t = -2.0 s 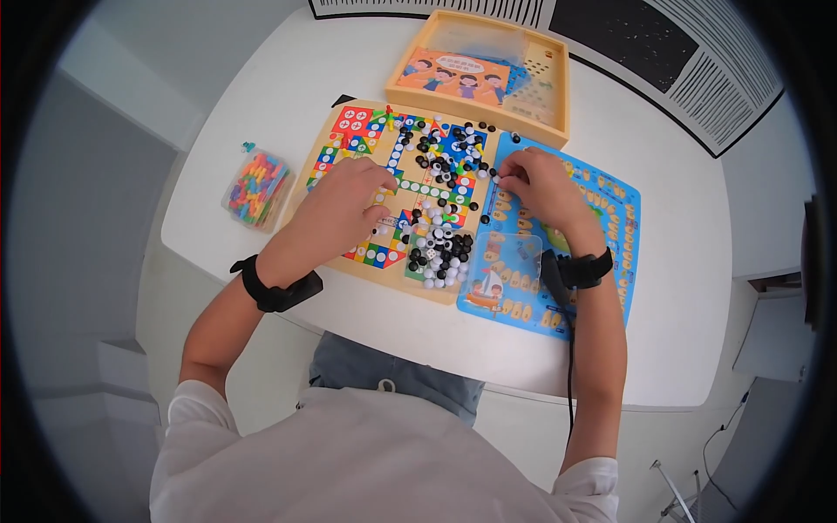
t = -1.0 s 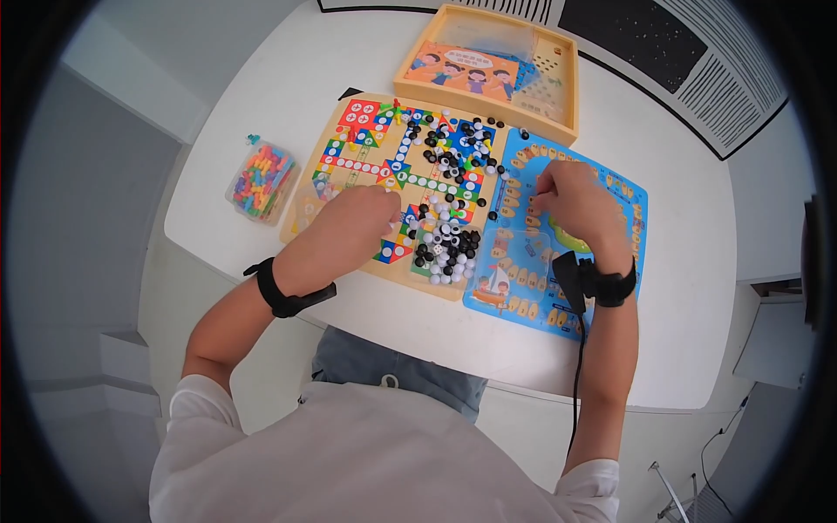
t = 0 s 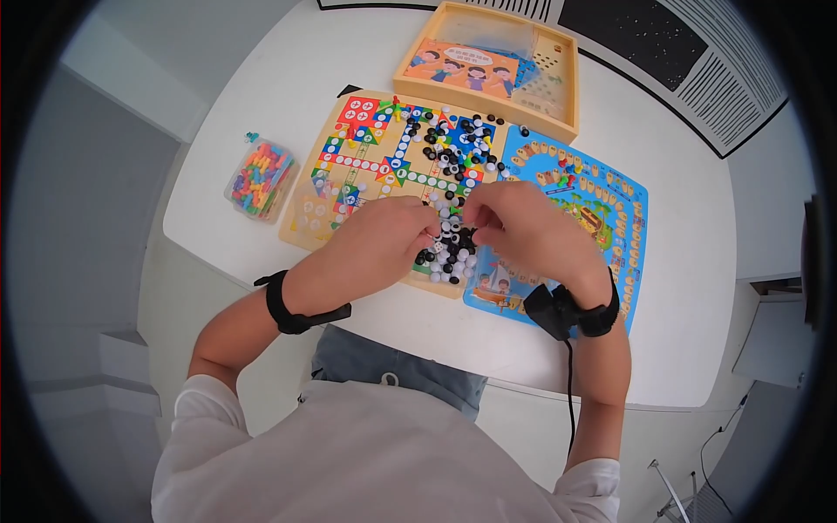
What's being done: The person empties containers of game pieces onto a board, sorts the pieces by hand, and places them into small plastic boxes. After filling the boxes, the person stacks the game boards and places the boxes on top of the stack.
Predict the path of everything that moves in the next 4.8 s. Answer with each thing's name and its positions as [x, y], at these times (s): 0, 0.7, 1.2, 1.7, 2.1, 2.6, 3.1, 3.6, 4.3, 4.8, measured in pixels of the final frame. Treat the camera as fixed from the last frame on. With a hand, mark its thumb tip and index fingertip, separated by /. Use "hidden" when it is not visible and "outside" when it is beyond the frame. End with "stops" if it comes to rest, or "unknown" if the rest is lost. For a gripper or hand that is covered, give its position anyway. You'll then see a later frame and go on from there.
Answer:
left hand: [428, 241]/[427, 234] [424, 203]/[416, 194] [370, 161]/[365, 151] [423, 167]/[431, 149] [425, 162]/[429, 156] [413, 186]/[417, 171] [425, 258]/[430, 243] [417, 238]/[424, 213] [424, 292]/[442, 225] [445, 223]/[447, 204]
right hand: [482, 233]/[479, 217] [511, 185]/[513, 163] [490, 174]/[496, 157] [510, 190]/[515, 180] [518, 199]/[525, 189] [521, 200]/[525, 191] [464, 260]/[461, 247] [529, 191]/[526, 169] [518, 216]/[519, 200] [518, 216]/[519, 207]

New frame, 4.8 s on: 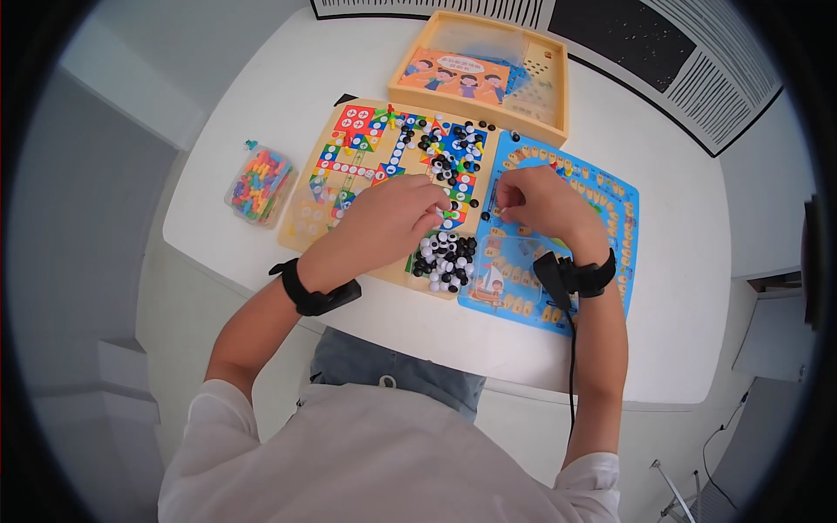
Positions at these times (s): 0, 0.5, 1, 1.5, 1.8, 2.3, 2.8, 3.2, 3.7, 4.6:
left hand: [439, 226]/[440, 207] [450, 213]/[447, 211] [367, 116]/[363, 119] [372, 103]/[369, 103] [404, 151]/[401, 138] [447, 173]/[451, 154] [458, 171]/[460, 159] [454, 151]/[453, 144] [374, 111]/[374, 108] [449, 127]/[443, 122]
right hand: [509, 219]/[510, 210] [513, 217]/[512, 207] [468, 261]/[468, 251] [482, 206]/[477, 194] [485, 191]/[484, 167] [479, 183]/[478, 165] [482, 184]/[481, 168] [484, 188]/[484, 173] stops

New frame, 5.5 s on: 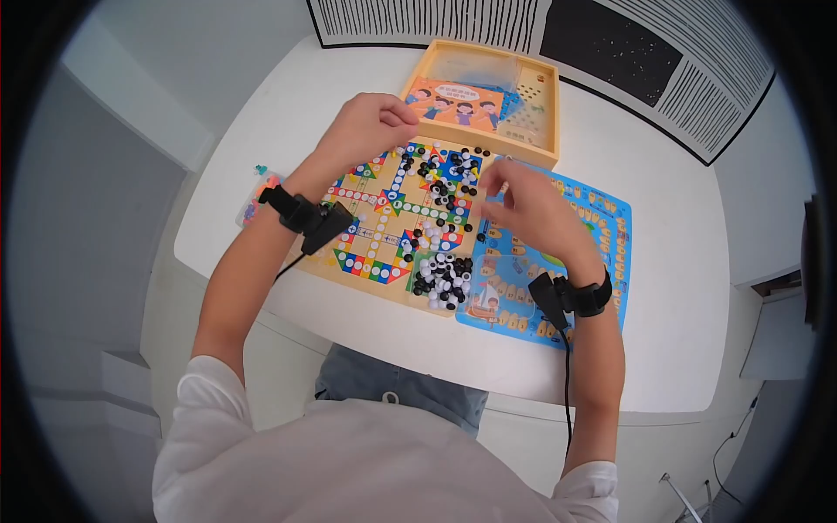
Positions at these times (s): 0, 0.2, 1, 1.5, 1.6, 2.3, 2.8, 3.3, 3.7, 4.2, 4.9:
clear plastic box of black and white stones: [442, 280] [442, 280] [470, 270] stops
left hand: [418, 134]/[417, 129] [385, 129]/[385, 124] [399, 167]/[396, 158] [419, 154]/[424, 149] [423, 157]/[427, 154] [424, 166]/[428, 164] [427, 170]/[431, 168] [421, 165]/[424, 164] [421, 165]/[423, 163] [418, 160]/[421, 154] [426, 160]/[430, 157]
right hand: [475, 206]/[487, 191] [471, 263]/[480, 249] [498, 261]/[506, 253] [510, 232]/[517, 220] [514, 207]/[519, 191] [510, 176]/[510, 172] [502, 212]/[504, 203] [488, 198]/[487, 186] [473, 171]/[479, 167] [465, 168]/[473, 161] [434, 129]/[441, 123]

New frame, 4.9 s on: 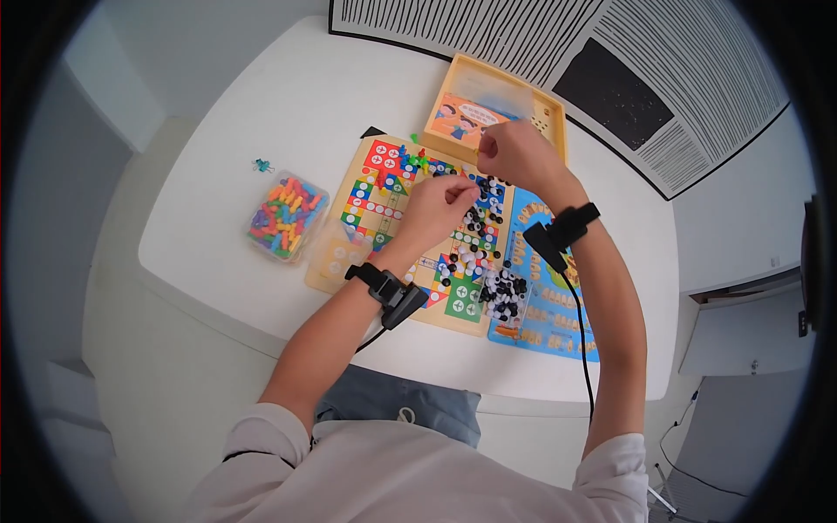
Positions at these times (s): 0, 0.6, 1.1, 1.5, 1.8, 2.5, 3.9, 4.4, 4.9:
left hand: [473, 189]/[471, 184] [462, 192]/[463, 190] [462, 189]/[458, 190] [466, 193]/[467, 185] [467, 202]/[470, 186] [465, 204]/[472, 190] [458, 204]/[457, 199] [459, 209]/[454, 203] [440, 203]/[436, 194]
right hand: [484, 160]/[489, 154] [432, 152]/[424, 150] [436, 155]/[426, 153] [435, 149]/[432, 147] [489, 170]/[483, 163] [506, 198]/[493, 177] [468, 206]/[471, 194] [439, 161]/[444, 150] [417, 142]/[416, 136]

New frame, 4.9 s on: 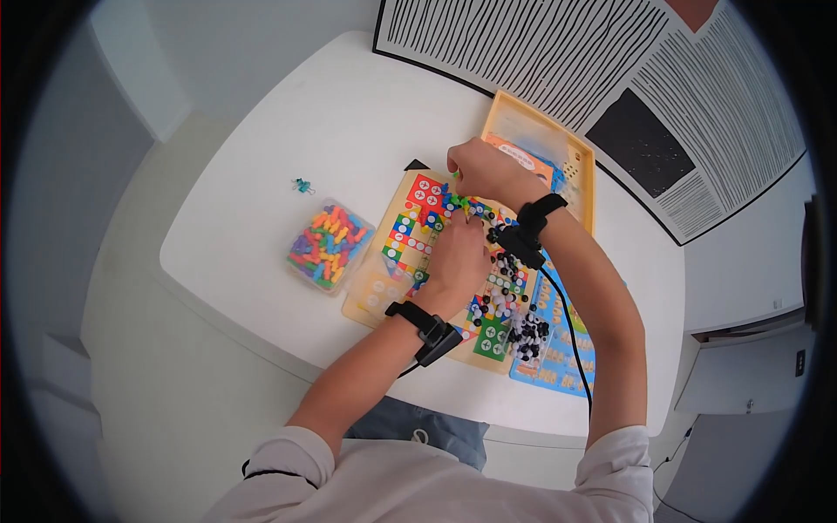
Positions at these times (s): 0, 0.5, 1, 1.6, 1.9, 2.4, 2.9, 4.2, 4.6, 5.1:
handful of black and white stones: hidden hidden [524, 238] [534, 238] [523, 247] [522, 269] [558, 288] hidden hidden hidden
left hand: [478, 245]/[474, 236] [481, 241]/[480, 231] [488, 244]/[495, 233] [488, 236]/[497, 230] [494, 236]/[503, 230] [497, 241]/[504, 236] [500, 247]/[506, 241] [491, 227]/[501, 231] [495, 230]/[503, 233] [498, 232]/[504, 235]
right hand: [460, 182]/[459, 175] [459, 188]/[452, 180] [552, 224]/[544, 217] [537, 244]/[532, 226] [518, 256]/[513, 235] [513, 283]/[513, 270] [543, 301]/[539, 291] [502, 309]/[498, 281] [516, 290]/[515, 283] [540, 336]/[531, 327]

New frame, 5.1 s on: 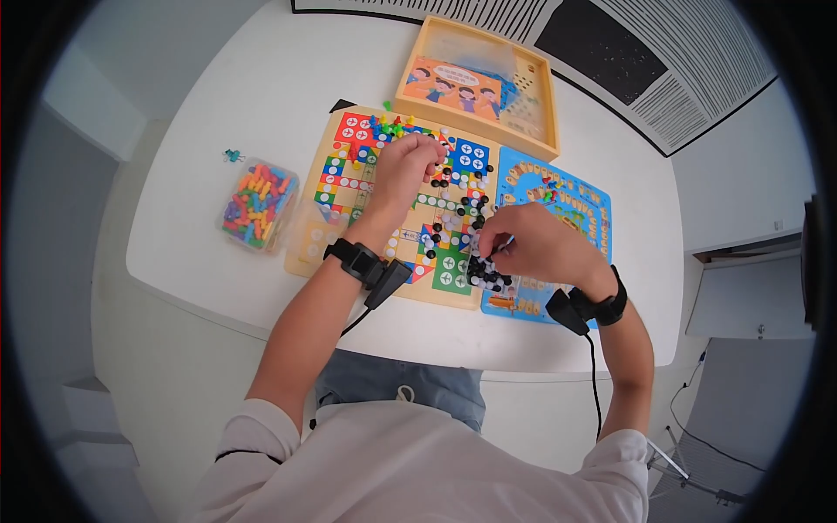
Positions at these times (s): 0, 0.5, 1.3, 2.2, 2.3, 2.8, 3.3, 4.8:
left hand: [433, 150]/[442, 153] [453, 175]/[455, 158] [437, 241]/[454, 185] [455, 214]/[468, 189] [455, 214]/[468, 192] [459, 214]/[471, 201] [450, 209]/[459, 201] [453, 186]/[461, 167]
right hand: [502, 260]/[489, 251] [540, 222]/[537, 200] [531, 197]/[532, 178] [497, 220]/[495, 189] [491, 223]/[490, 185] [488, 214]/[483, 199] [494, 216]/[490, 207] [526, 197]/[523, 173]

